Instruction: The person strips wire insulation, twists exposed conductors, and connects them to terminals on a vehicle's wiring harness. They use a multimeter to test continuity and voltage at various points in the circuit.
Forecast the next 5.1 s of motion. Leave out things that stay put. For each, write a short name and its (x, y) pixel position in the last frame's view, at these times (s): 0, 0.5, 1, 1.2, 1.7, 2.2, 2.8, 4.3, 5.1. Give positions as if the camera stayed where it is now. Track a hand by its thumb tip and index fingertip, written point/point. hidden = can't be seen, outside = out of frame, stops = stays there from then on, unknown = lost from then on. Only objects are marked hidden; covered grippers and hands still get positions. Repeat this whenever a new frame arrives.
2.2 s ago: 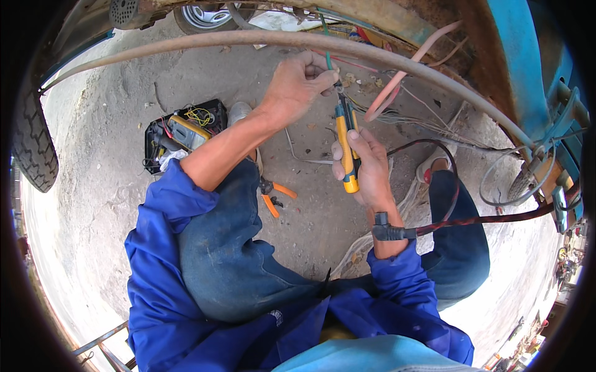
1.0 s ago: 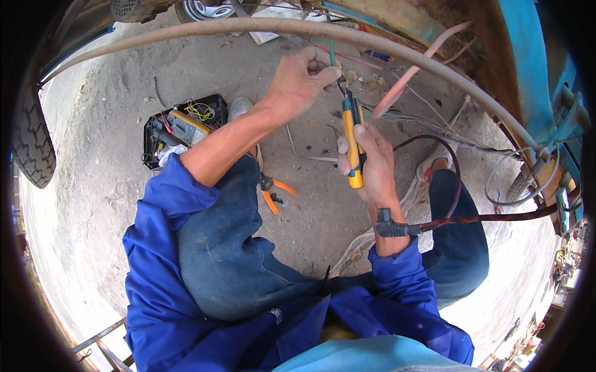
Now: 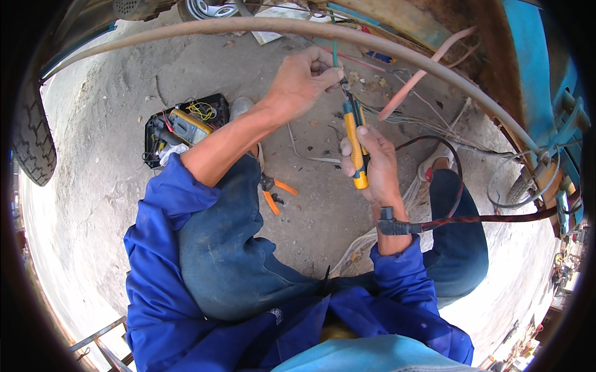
yellow and blue utility knife: (356, 141) (373, 138) (352, 143) (353, 142) (354, 142) (352, 143) (352, 143) (360, 133) (359, 131)
left hand: (342, 73)/(337, 69) (345, 73)/(340, 80) (345, 74)/(333, 82) stops
right hand: (364, 127)/(351, 128) (380, 125)/(365, 124) (358, 130)/(346, 127) (362, 129)/(347, 130) (363, 129)/(350, 132) (360, 130)/(346, 133) (361, 130)/(347, 133) (359, 129)/(356, 113) (357, 130)/(360, 113)

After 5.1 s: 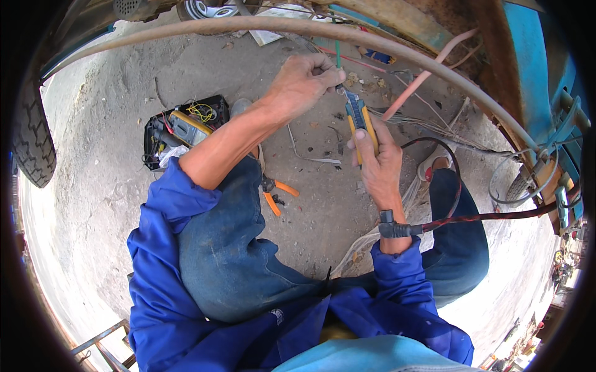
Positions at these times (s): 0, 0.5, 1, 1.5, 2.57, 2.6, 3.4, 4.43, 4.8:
yellow and blue utility knife: (361, 132) (357, 131) (356, 141) (328, 180) (315, 191) stops
green wire with terminal: (338, 55) (338, 55) (334, 53) (332, 65) (341, 62) (340, 60) (340, 56) (357, 62) (364, 64)
black and red power cable with plug and ring terminal: (456, 165) (456, 165) (456, 165) (456, 165) (457, 157) (458, 158) (465, 117) (480, 130) (480, 127)
left hand: (342, 77)/(332, 85) (340, 76)/(328, 85) (342, 76)/(334, 82) (343, 74)/(337, 81) (337, 71)/(335, 76) (337, 71)/(336, 76) (342, 75)/(338, 81) (303, 133)/(299, 127) (321, 166)/(317, 158)
right hand: (359, 131)/(361, 114) (354, 136)/(357, 119) (355, 141)/(350, 132) (325, 177)/(323, 172) (376, 157)/(379, 153) (373, 155)/(376, 150) (353, 90)/(351, 93) (364, 79)/(363, 80) (365, 79)/(362, 80)

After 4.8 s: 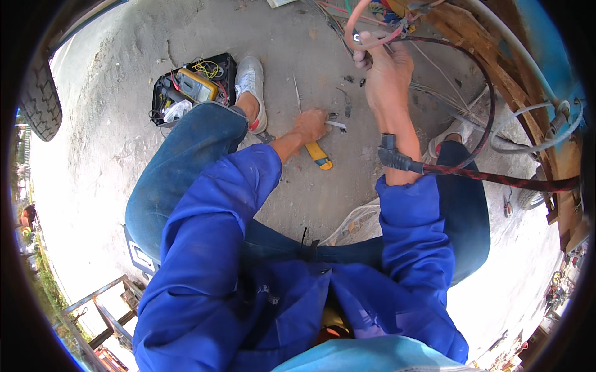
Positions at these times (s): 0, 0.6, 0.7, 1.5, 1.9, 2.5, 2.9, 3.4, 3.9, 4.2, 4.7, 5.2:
black and red power cable with plug and ring terminal: (482, 71) (495, 68) (495, 69) (498, 82) (508, 92) (497, 73) (485, 72) (468, 97) (473, 68) (477, 77) (473, 71) (472, 76)
thin copper wire strand: hidden hidden hidden (325, 79) (313, 46) hidden hidden hidden hidden hidden (300, 38) (285, 53)
left hand: (328, 128)/(324, 120) (325, 127)/(325, 121) (324, 128)/(325, 123) (324, 83)/(323, 77) (315, 33)/(319, 37) (335, 37)/(331, 38) (325, 33)/(320, 35) (312, 29)/(309, 30) (302, 25)/(302, 28) (297, 19)/(301, 24) (298, 24)/(303, 30) (301, 35)/(302, 34)
right hand: (365, 33)/(364, 34) (366, 34)/(370, 42) (366, 35)/(371, 42) (364, 31)/(367, 37) (355, 33)/(356, 35) (349, 35)/(352, 48) (354, 50)/(368, 56) (336, 45)/(323, 2) (327, 36)/(307, 6) (334, 35)/(313, 9) (335, 42)/(320, 13) (332, 44)/(320, 13)

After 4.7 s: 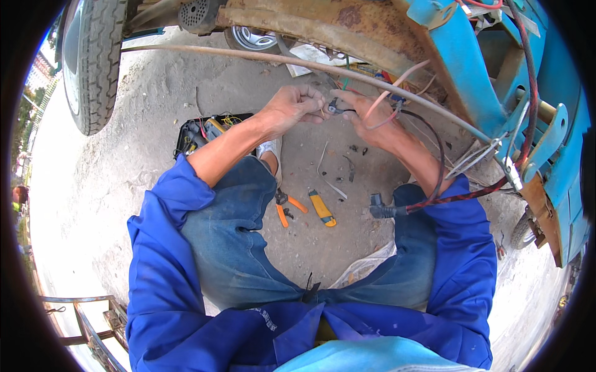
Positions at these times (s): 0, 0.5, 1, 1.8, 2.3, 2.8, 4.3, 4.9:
black and red power cable with plug and ring terminal: (437, 137) (436, 140) (438, 142) (443, 149) (444, 152) (444, 159) (447, 170) (450, 172)
thin copper wire strand: (322, 113) (309, 123) (313, 120) (318, 114) (320, 116) (335, 112) hidden hidden
left hand: (322, 101)/(324, 106) (323, 110)/(323, 109) (324, 116)/(323, 114) (320, 105)/(323, 102) (326, 106)/(328, 103) (331, 104)/(333, 104) (338, 114)/(337, 116) (332, 98)/(335, 99)
right hand: (348, 117)/(338, 93) (345, 119)/(338, 92) (345, 120)/(337, 88) (345, 118)/(340, 85) (344, 119)/(340, 89) (342, 112)/(347, 102) (341, 128)/(355, 130) (365, 126)/(375, 114)

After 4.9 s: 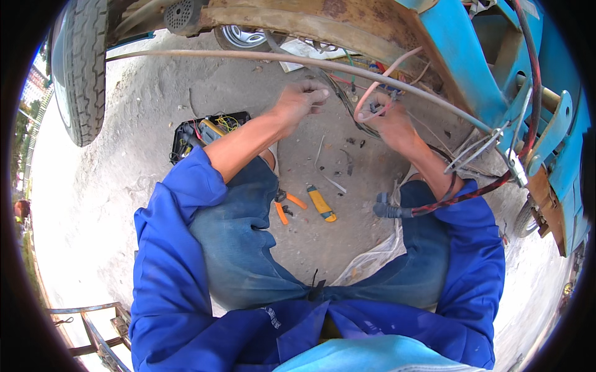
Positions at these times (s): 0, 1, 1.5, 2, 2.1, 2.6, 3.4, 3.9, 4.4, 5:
left hand: (325, 91)/(328, 92) (351, 120)/(351, 121) (342, 118)/(341, 115) (342, 124)/(342, 117) (342, 122)/(341, 118) (343, 120)/(344, 108) (340, 123)/(341, 118) (342, 122)/(341, 118) (343, 122)/(345, 114) (343, 116)/(344, 115)
right hand: (361, 118)/(370, 106) (348, 129)/(357, 124) (349, 122)/(356, 121) (352, 125)/(356, 123) (351, 125)/(355, 123) (347, 128)/(352, 127) (353, 123)/(354, 122) (352, 122)/(352, 123) (350, 128)/(351, 127) (348, 132)/(348, 127)

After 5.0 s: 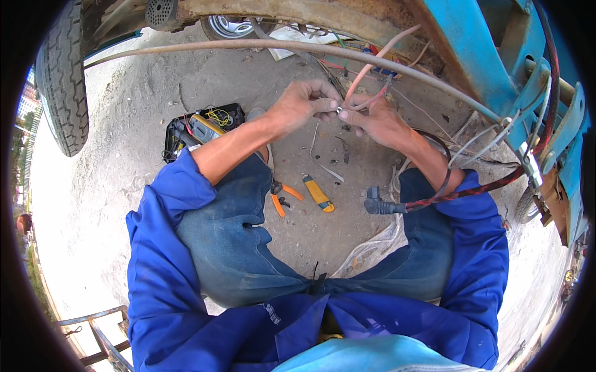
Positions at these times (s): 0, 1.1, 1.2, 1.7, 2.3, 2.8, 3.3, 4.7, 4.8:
green wire with terminal: (346, 70) (346, 70) (346, 70) (341, 48) (334, 58) (319, 62) stops
black and red power cable with plug and ring terminal: (446, 149) (449, 149) (449, 147) (449, 144) (444, 140) (441, 132) (441, 133) (440, 140) (440, 141)
left hand: (336, 103)/(337, 102) (343, 70)/(339, 70) (343, 70)/(342, 69) (346, 71)/(347, 71) (331, 65)/(337, 64) (319, 68)/(325, 63) (318, 68)/(324, 63) (321, 79)/(319, 71) (323, 82)/(320, 73)
right hand: (342, 120)/(342, 114) (360, 103)/(365, 101) (359, 102)/(365, 100) (359, 99)/(364, 94) (345, 95)/(350, 91) (336, 88)/(341, 86) (336, 87)/(340, 85) (334, 84)/(330, 78) (334, 84)/(329, 78)

